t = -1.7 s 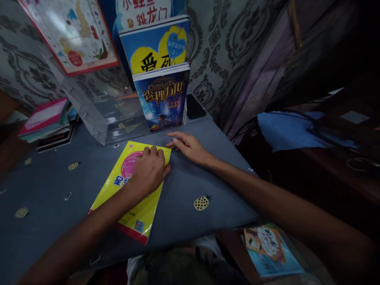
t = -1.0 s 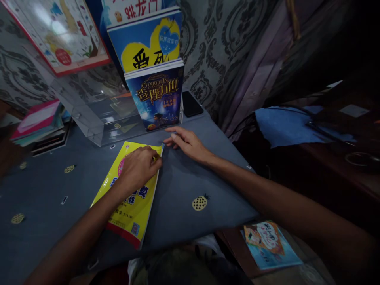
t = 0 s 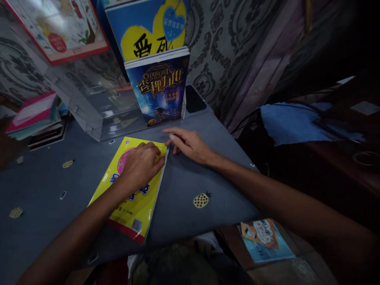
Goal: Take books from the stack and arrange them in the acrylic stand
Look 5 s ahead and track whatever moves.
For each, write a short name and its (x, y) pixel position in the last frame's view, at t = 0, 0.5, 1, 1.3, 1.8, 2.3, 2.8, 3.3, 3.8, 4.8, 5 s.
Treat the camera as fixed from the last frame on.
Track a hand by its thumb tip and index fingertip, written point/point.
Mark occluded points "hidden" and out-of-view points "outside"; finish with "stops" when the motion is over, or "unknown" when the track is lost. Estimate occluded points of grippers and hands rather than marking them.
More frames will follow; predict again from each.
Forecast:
yellow workbook with red bottom stripe: (131, 186) (132, 185) (132, 175) (132, 168) (130, 168) (130, 170) stops
left hand: (161, 156)/(159, 160) (129, 217)/(144, 189) (144, 221)/(151, 181) (148, 206)/(153, 177) (147, 205)/(154, 199) (145, 206)/(151, 200) (146, 209)/(153, 201) (155, 186)/(161, 175) (159, 153)/(155, 137) (125, 148)/(124, 141) (116, 151)/(115, 146)
right hand: (168, 137)/(160, 134) (165, 144)/(157, 137) (153, 139)/(147, 137) (151, 140)/(145, 136) (155, 165)/(145, 164) (161, 184)/(151, 186) (168, 211)/(158, 211) (168, 218)/(162, 218) (171, 219)/(164, 218) (171, 212)/(161, 215) (171, 212)/(160, 214)

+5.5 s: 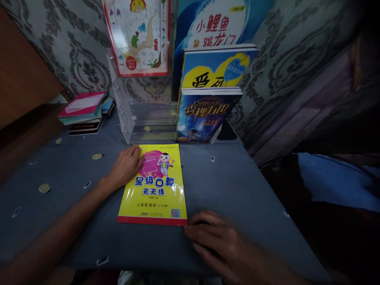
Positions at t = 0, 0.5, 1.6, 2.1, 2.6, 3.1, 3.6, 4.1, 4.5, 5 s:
left hand: (143, 157)/(143, 153) (142, 157)/(143, 152) (143, 157)/(143, 151) (161, 165)/(165, 156) (172, 197)/(183, 193) (167, 216)/(187, 225) (168, 216)/(186, 224) (169, 222)/(179, 227) (149, 226)/(162, 229) (109, 229)/(126, 224)
right hand: (194, 241)/(182, 239) (153, 178)/(146, 169) (171, 156)/(168, 146) (176, 154)/(169, 145) (170, 160)/(168, 145) (169, 161)/(168, 145) (168, 178)/(167, 154) (175, 219)/(172, 180) (177, 225)/(172, 183) (178, 221)/(173, 184)

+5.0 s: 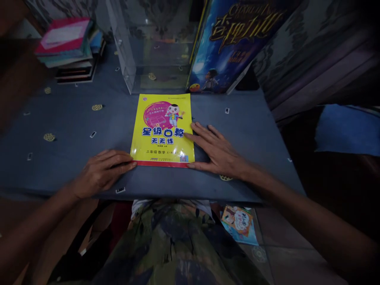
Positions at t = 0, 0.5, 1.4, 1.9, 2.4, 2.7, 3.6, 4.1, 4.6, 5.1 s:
left hand: (124, 169)/(140, 165) (124, 170)/(135, 169) (126, 163)/(139, 161) (142, 126)/(147, 119) (141, 111)/(143, 103) (139, 112)/(140, 106) (145, 113)/(145, 108) (144, 109)/(143, 105) (134, 101)/(137, 94) (129, 99)/(134, 89)
right hand: (188, 165)/(184, 134) (135, 206)/(128, 172) (184, 203)/(183, 169) (185, 203)/(183, 169) (185, 202)/(184, 169) (186, 202)/(183, 167) (176, 108)/(177, 97) (178, 112)/(181, 100) (184, 95)/(179, 96) (186, 92)/(178, 99)

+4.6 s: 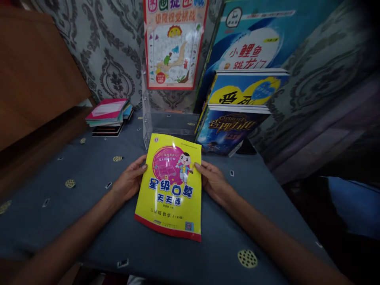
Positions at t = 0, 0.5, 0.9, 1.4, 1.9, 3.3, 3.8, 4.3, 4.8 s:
yellow workbook with red bottom stripe: (171, 184) (171, 184) (168, 182) (170, 174) (175, 158) (175, 127) (172, 118) outside outside
left hand: (151, 166)/(153, 157) (148, 167)/(152, 155) (145, 165)/(149, 154) (142, 160)/(145, 149) (145, 144)/(147, 135) (149, 111)/(157, 110) (143, 104)/(150, 102) outside outside
right hand: (192, 164)/(187, 159) (193, 162)/(186, 163) (192, 171)/(184, 172) (199, 165)/(188, 163) (206, 149)/(190, 145) (203, 116)/(189, 117) (201, 105)/(187, 109) unknown

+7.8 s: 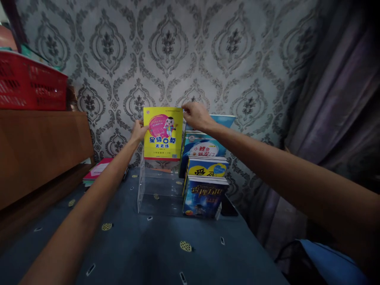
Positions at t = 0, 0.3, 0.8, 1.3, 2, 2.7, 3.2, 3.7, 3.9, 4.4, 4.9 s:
left hand: (151, 126)/(147, 120) (150, 123)/(149, 125) (149, 121)/(152, 123) (149, 121)/(153, 124) stops
right hand: (185, 113)/(179, 112) (188, 114)/(182, 108) (193, 118)/(187, 112) (192, 117)/(187, 109) (185, 113)/(179, 114) (185, 114)/(180, 115) (188, 114)/(179, 113) (191, 115)/(184, 110) (194, 115)/(188, 109) (196, 117)/(189, 111) (197, 118)/(188, 114)

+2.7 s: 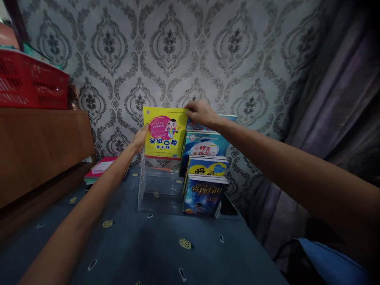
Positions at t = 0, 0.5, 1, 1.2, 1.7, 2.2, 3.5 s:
right hand: (186, 114)/(180, 115) (188, 114)/(180, 113) (191, 115)/(185, 110) (195, 115)/(188, 109) (197, 117)/(189, 111) (198, 118)/(189, 114) (192, 111)/(187, 112)

